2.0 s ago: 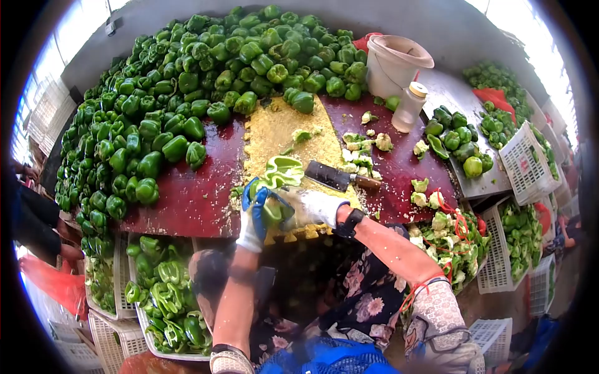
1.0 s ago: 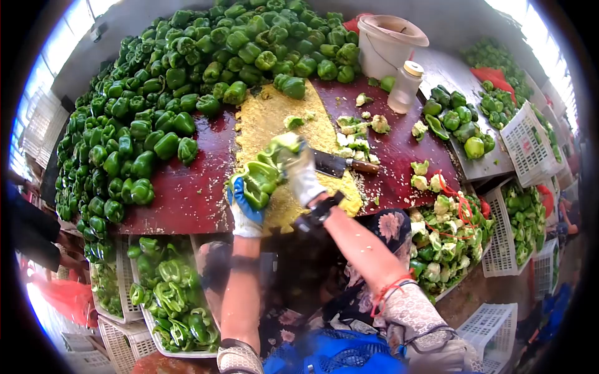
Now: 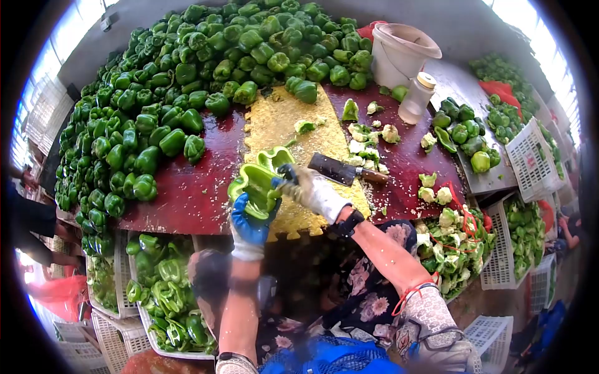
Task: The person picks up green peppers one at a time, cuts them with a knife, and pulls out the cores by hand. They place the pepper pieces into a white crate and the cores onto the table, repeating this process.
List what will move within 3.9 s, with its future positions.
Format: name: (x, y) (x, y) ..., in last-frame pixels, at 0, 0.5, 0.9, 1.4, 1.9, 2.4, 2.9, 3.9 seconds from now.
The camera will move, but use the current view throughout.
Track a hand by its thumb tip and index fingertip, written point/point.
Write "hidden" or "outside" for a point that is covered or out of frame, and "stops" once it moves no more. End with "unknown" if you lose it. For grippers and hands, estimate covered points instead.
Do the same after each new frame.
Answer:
large green pepper half: (257, 190) (249, 194) (230, 208) (249, 208) (174, 234) (170, 257) (169, 256) hidden
large green pepper half: (277, 160) (277, 160) (272, 161) (253, 176) (173, 226) (189, 258) (183, 254) hidden
left hand: (243, 194)/(253, 178) (236, 197)/(246, 184) (217, 209)/(245, 178) (231, 200)/(243, 185) (168, 233)/(175, 212) (177, 255)/(161, 256) (178, 257)/(155, 253) (233, 263)/(237, 258)
right hand: (284, 179)/(287, 173) (300, 241)/(288, 233) (276, 182)/(282, 160) (284, 176)/(271, 159) (210, 229)/(222, 188) (215, 231)/(212, 212) (262, 223)/(260, 208) (303, 224)/(299, 215)

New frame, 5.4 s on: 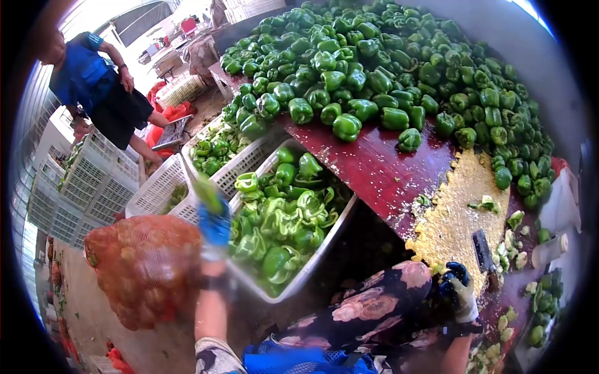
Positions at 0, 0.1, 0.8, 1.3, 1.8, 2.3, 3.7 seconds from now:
pale green pepper piece: (206, 192) (173, 177) hidden hidden hidden hidden hidden
small hollow pepper piece: (247, 182) (247, 182) (268, 183) hidden hidden hidden hidden
left hand: (210, 207)/(215, 198) (198, 197)/(200, 186) (270, 188)/(267, 173) (305, 171)/(292, 154) (289, 147)/(287, 148) (289, 145)/(285, 140) (454, 255)/(459, 233)
right hand: (451, 276)/(450, 264) (451, 275)/(450, 263) (454, 268)/(451, 260) (455, 264)/(451, 257) (454, 265)/(451, 258) (456, 261)/(451, 257) (502, 270)/(506, 263)

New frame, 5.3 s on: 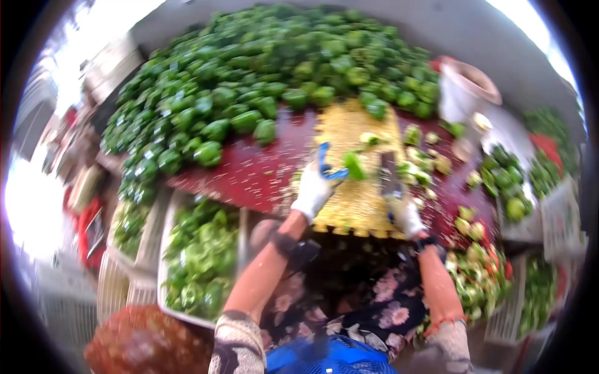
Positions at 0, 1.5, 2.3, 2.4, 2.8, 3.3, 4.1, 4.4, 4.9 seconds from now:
cleaver with wooden handle: (389, 180) (377, 177) (363, 198) (363, 197) (356, 166) (371, 172) (358, 176) (362, 174) (335, 186)
dark green pepper half: hidden (298, 177) (343, 198) (343, 199) (352, 184) (355, 172) stops
round green pepper: (208, 153) (208, 153) (208, 153) (208, 153) (208, 153) (209, 150) (324, 183) (327, 191) (321, 194)
left hand: (341, 172)/(328, 150) (301, 187)/(301, 161) (352, 208)/(338, 182) (352, 208)/(338, 182) (352, 190)/(340, 169) (222, 151)/(200, 137) (327, 178)/(320, 164) (325, 187)/(314, 173) (320, 190)/(303, 180)
right hand: (386, 203)/(387, 194) (381, 198)/(386, 186) (381, 226)/(387, 207) (383, 222)/(384, 209) (365, 200)/(370, 192) (371, 186)/(378, 180) (361, 197)/(368, 188) (369, 205)/(382, 187) (353, 206)/(353, 191)

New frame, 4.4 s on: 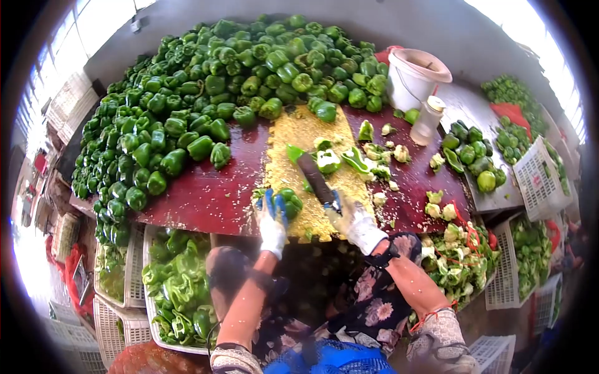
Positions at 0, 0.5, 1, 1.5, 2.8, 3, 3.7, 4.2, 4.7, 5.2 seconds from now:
cleaver with wooden handle: (316, 181) (290, 197) hidden hidden (358, 193) stops
dark green pepper half: (312, 179) (312, 179) (312, 179) (312, 179) (312, 179) (312, 179) (312, 179) (313, 178) (316, 168) (294, 201)
round green pepper: (286, 204) (281, 207) (275, 192) (270, 190) (282, 197) (288, 203) (294, 206) (170, 210) (152, 249) hidden
left hand: (283, 200)/(270, 188) (279, 203)/(261, 196) (269, 190)/(258, 183) (276, 190)/(259, 177) (280, 195)/(284, 173) (289, 201)/(292, 183) (274, 188)/(291, 182) (157, 196)/(165, 183) (153, 241)/(146, 235) (271, 189)/(290, 184)
right hand: (327, 211)/(339, 190) (312, 215)/(310, 200) (288, 200)/(290, 200) (285, 202)/(288, 201) (298, 225)/(287, 200) (301, 224)/(290, 199) (337, 195)/(337, 179) (312, 189)/(319, 167) (306, 175)/(313, 157) (304, 185)/(288, 188)

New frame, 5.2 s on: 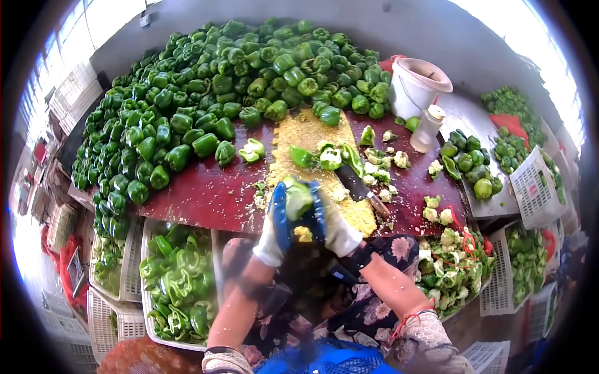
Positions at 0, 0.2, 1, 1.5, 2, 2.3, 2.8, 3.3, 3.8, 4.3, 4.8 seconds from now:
pointed green pepper half: (301, 157) (301, 157) (301, 157) (301, 157) (301, 157) (301, 157) (301, 157) (301, 157) (301, 157) (301, 156) (291, 164)
dark green pepper half: (298, 199) (293, 209) (298, 221) (298, 217) (174, 214) hidden hidden hidden hidden hidden hidden
green pepper half with white core: (330, 159) (330, 159) (330, 159) (330, 159) (330, 159) (330, 159) (319, 178) (287, 216) (311, 214) (167, 217) hidden
left hand: (277, 186)/(296, 182) (278, 190)/(297, 186) (293, 205)/(305, 200) (283, 201)/(296, 200) (183, 213)/(173, 198) (183, 208)/(173, 195) (288, 189)/(293, 183) (295, 208)/(292, 190) (314, 207)/(311, 193) (176, 208)/(171, 201) (228, 189)/(230, 179)
right hand: (309, 183)/(293, 186) (313, 203)/(317, 187) (314, 233)/(301, 213) (311, 226)/(314, 201) (332, 200)/(339, 187) (331, 169)/(341, 152) (316, 185)/(325, 168) (288, 224)/(289, 196) (328, 191)/(342, 166) (302, 163)/(311, 140) (286, 176)/(297, 158)

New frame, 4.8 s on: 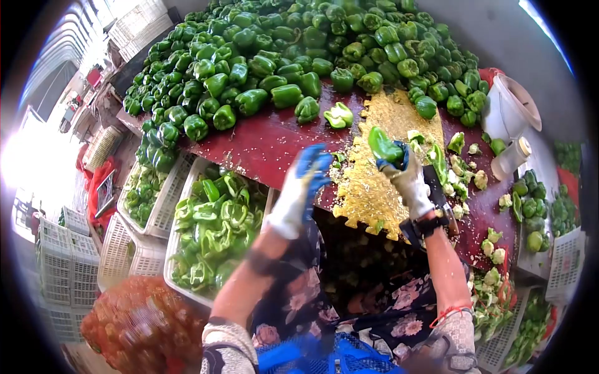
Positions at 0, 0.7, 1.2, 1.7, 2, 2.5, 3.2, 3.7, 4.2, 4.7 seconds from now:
pointed green pepper half: (385, 147) (374, 192) (360, 185) (388, 187) (282, 165) (194, 182) hidden hidden hidden hidden
narrow green pepper half: (437, 164) (437, 164) (437, 164) (437, 164) (437, 164) (437, 164) (437, 164) (437, 164) (421, 162) (391, 181)
left hand: (318, 156)/(319, 144) (370, 172)/(379, 169) (367, 175)/(367, 173) (393, 187)/(382, 173) (287, 154)/(282, 143) (192, 188)/(182, 182) (196, 193)/(194, 184) (311, 154)/(318, 143) (399, 185)/(399, 174) (381, 171)/(395, 174)
right hand: (380, 160)/(394, 143) (374, 223)/(382, 189) (375, 211)/(380, 190) (408, 196)/(417, 176) (396, 202)/(411, 179) (399, 204)/(412, 185) (420, 182)/(438, 170) (452, 161)/(460, 159) (427, 171)/(433, 161) (414, 167)/(421, 152)

